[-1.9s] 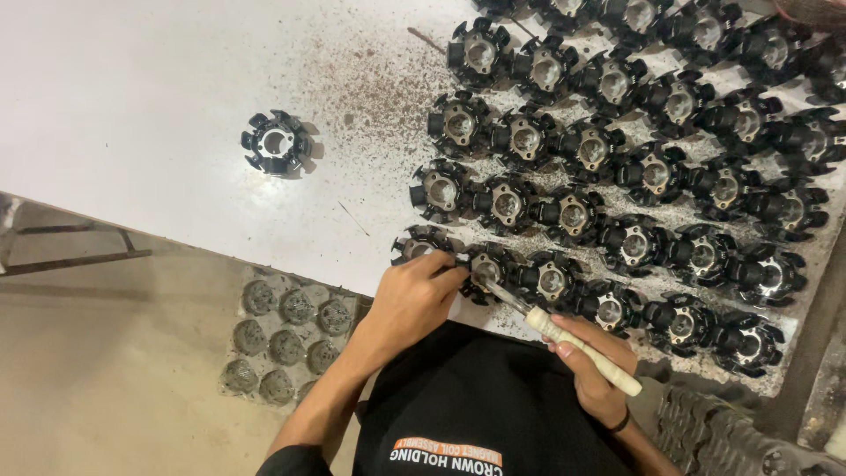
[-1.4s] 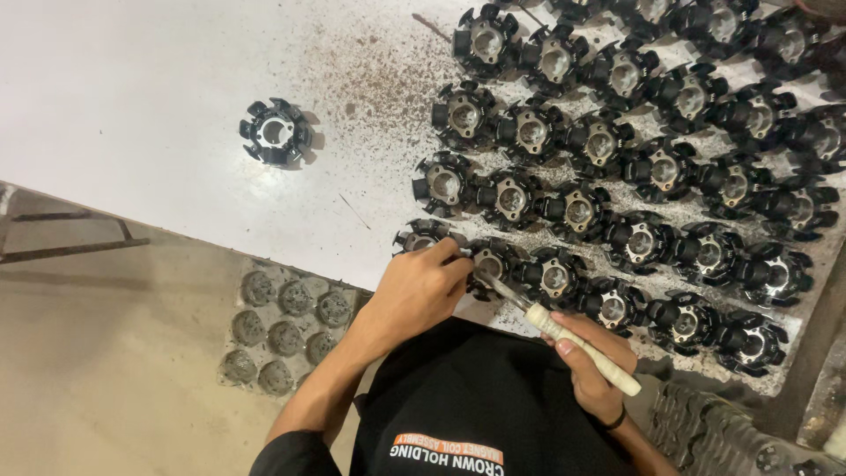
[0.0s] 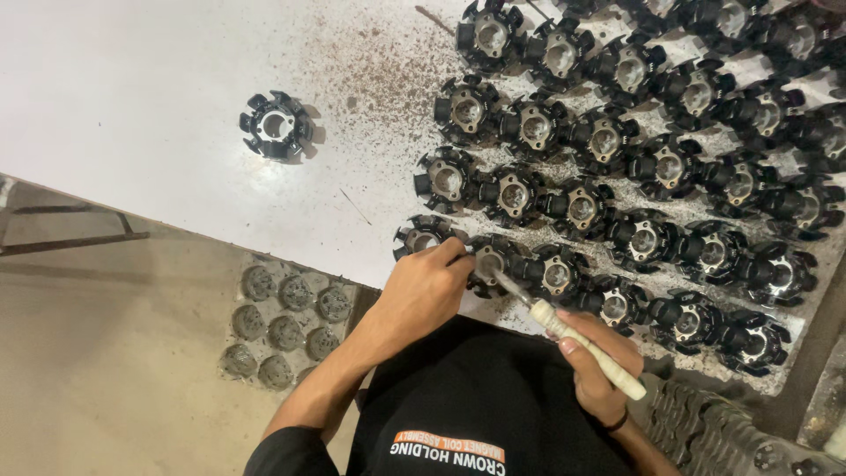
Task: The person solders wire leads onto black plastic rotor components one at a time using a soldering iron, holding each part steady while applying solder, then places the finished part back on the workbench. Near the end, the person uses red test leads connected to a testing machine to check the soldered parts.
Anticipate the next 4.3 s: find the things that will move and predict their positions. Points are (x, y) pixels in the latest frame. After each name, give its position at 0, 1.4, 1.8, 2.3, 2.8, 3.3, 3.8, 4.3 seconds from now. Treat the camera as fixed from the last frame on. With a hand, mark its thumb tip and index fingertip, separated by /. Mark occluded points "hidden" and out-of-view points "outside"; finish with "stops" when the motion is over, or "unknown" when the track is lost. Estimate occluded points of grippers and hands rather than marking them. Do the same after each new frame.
cream-handled soldering iron: (553, 321) (602, 347) (606, 347) (603, 349) (676, 331) (622, 276) stops
left hand: (456, 278)/(470, 264) (518, 293)/(527, 279) (519, 296)/(527, 279) (517, 295)/(531, 275) (505, 287)/(529, 265) (532, 221)/(552, 203) (542, 220)/(550, 209) (541, 214)/(553, 208)
right hand: (567, 338)/(564, 312) (620, 359)/(615, 339) (618, 364)/(613, 341) (623, 361)/(617, 339) (695, 352)/(690, 332) (640, 291)/(635, 271) stops

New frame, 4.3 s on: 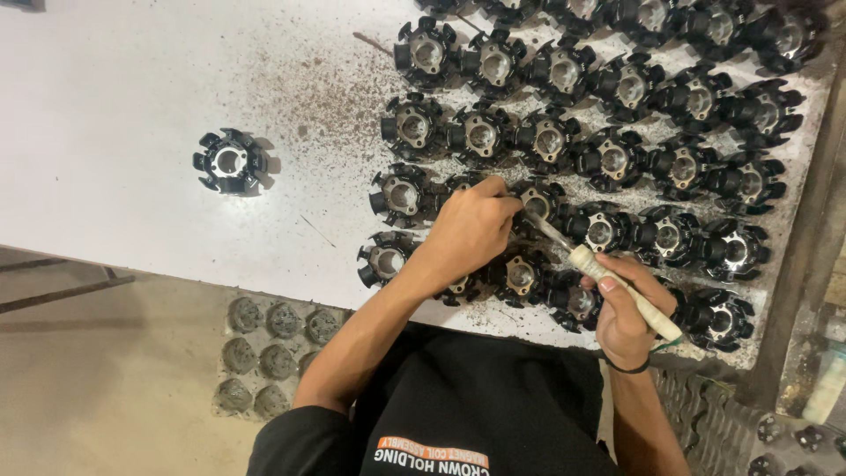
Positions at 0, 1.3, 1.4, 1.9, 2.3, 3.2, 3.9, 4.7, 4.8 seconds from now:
cream-handled soldering iron: (591, 267) (648, 227) (615, 205) (600, 196) (600, 194) (605, 192) (622, 108) (609, 121) (609, 120)
thin solder wire: hidden hidden hidden hidden hidden hidden (434, 256) (427, 223) (427, 225)
left hand: (505, 216)/(517, 210) (518, 223)/(539, 203) (524, 179)/(560, 162) (505, 148)/(523, 138) (513, 142)/(524, 136) (520, 140)/(525, 138) outside (526, 68)/(536, 67) (525, 74)/(529, 71)
right hand: (608, 279)/(602, 259) (669, 238)/(662, 218) (639, 216)/(634, 199) (614, 208)/(612, 190) (618, 203)/(612, 184) (617, 203)/(615, 183) (637, 115)/(631, 98) (625, 126)/(619, 109) (624, 128)/(616, 113)

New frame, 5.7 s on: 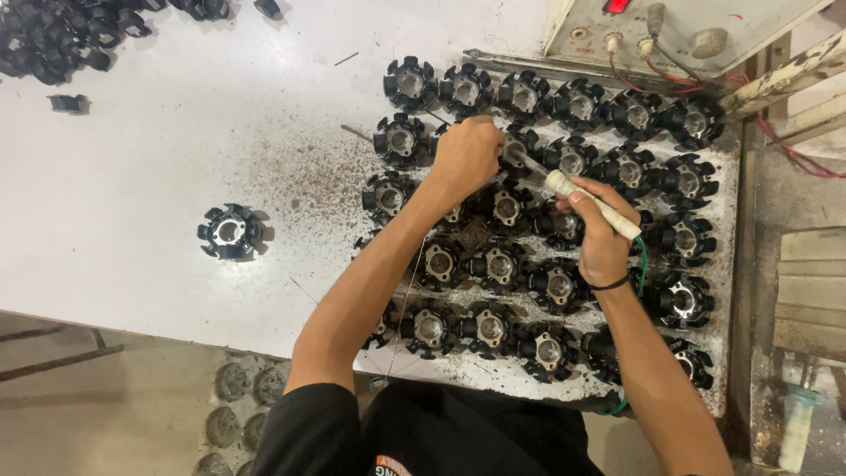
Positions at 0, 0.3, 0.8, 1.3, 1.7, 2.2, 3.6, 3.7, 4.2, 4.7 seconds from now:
cream-handled soldering iron: (566, 188) (563, 185) (580, 127) (572, 130) (572, 127) (572, 128) (576, 119) (591, 119) outside (840, 410)
thin solder wire: (411, 282) (410, 285) (426, 256) (408, 242) (409, 242) (415, 237) (410, 253) (402, 280) (533, 393) (534, 422)
left hand: (493, 148)/(496, 149) (492, 147)/(495, 147) (549, 11)/outside (492, 99)/(502, 99) (493, 97)/(501, 95) (494, 96)/(505, 95) (499, 86)/(514, 70) (492, 112)/(516, 96) (519, 382)/(539, 383) (528, 419)/(534, 418)
right hand: (577, 196)/(572, 181) (579, 191)/(575, 174) (585, 132)/(581, 121) (578, 139)/(575, 128) (581, 131)/(575, 122) (580, 132)/(573, 124) (584, 122)/(577, 112) (598, 124)/(591, 110) (814, 438)/(820, 425) (819, 440)/(788, 405)

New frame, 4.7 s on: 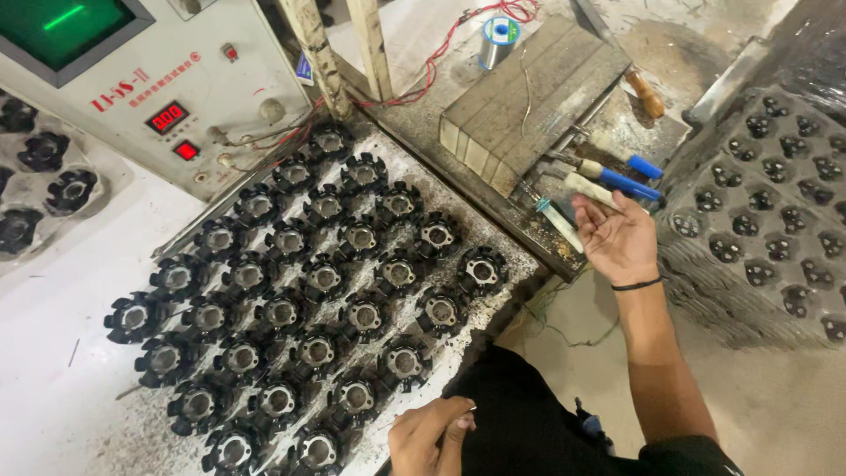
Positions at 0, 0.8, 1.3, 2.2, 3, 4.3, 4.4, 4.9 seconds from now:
cream-handled soldering iron: (583, 186) (564, 186) (564, 186) (564, 186) hidden hidden hidden hidden
blue-handled soldering iron: (599, 173) (632, 224) (436, 316) (503, 352) (491, 347) (483, 304) (459, 302) (436, 304)
thin solder wire: (469, 409) (469, 390) (471, 319) hidden hidden hidden hidden hidden
left hand: (464, 412)/(466, 407) (466, 395)/(471, 391) (469, 322)/(473, 313) (417, 395)/(412, 377) (418, 393)/(417, 377) (379, 406)/(374, 384) (349, 372)/(341, 358) (373, 344)/(374, 328)
right hand: (623, 198)/(593, 199) (629, 239)/(648, 221) (508, 347)/(496, 333) (525, 358)/(511, 345) (521, 356)/(507, 341) (521, 305)/(511, 294) (495, 300)/(487, 290) (467, 303)/(458, 292)

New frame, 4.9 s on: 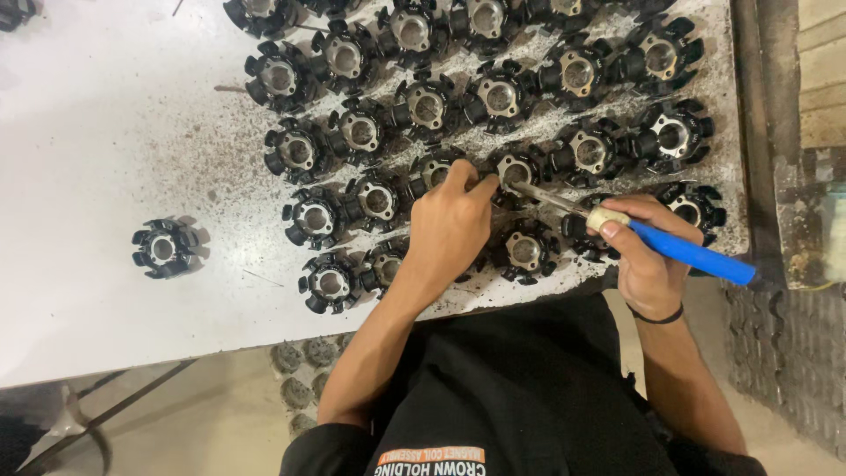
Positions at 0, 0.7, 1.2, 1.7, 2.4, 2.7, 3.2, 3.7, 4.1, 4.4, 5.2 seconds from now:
blue-handled soldering iron: (619, 225) (623, 218) (621, 218) (633, 145) (597, 143) (596, 142) (607, 138) (601, 140) (611, 48) (587, 47) (582, 48)
thin solder wire: hidden hidden hidden (396, 327) (399, 282) (404, 270) (407, 265) (405, 262) (400, 249) (394, 210) (401, 207)
left hand: (482, 197)/(494, 182) (485, 195)/(496, 177) (486, 190)/(493, 179) (470, 118)/(486, 99) (464, 117)/(474, 106) (470, 120)/(480, 113) (469, 119)/(475, 113) (469, 112)/(476, 101) outside (441, 8)/outside (456, 28)/(465, 24)
right hand: (609, 225)/(609, 206) (616, 219)/(613, 199) (615, 219)/(611, 198) (623, 147)/(622, 128) (587, 141)/(587, 124) (587, 141)/(585, 125) (597, 136)/(593, 121) (592, 137)/(588, 121) (603, 47)/(606, 31) (578, 46)/(577, 29) (576, 41)/(572, 29)

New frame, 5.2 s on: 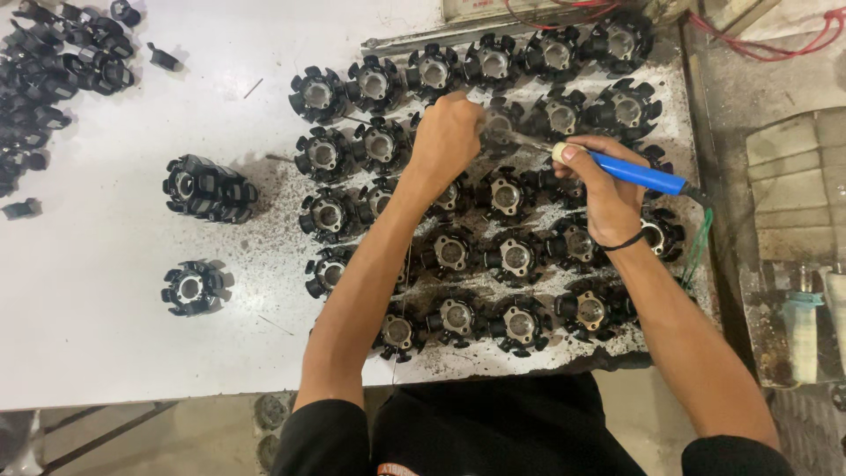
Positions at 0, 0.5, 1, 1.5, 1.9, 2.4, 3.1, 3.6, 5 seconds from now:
blue-handled soldering iron: (576, 156) (579, 153) (579, 152) (574, 156) (564, 164) (555, 163) (570, 87) (568, 93) (592, 75)
thin solder wire: (408, 271) (411, 267) (411, 264) (409, 263) (410, 266) (410, 262) (384, 287) (393, 261) (412, 211)
left hand: (472, 127)/(480, 125) (472, 127)/(481, 125) (468, 131)/(475, 128) (470, 123)/(470, 120) (471, 136)/(472, 121) (465, 123)/(468, 115) (466, 88)/(468, 73) (468, 79)/(476, 75) (474, 65)/(477, 63)
right hand: (572, 150)/(569, 140) (573, 148)/(573, 137) (573, 148)/(572, 136) (565, 158)/(567, 140) (549, 170)/(556, 149) (548, 169)/(549, 142) (570, 81)/(568, 73) (567, 88)/(564, 79) (594, 69)/(592, 60)

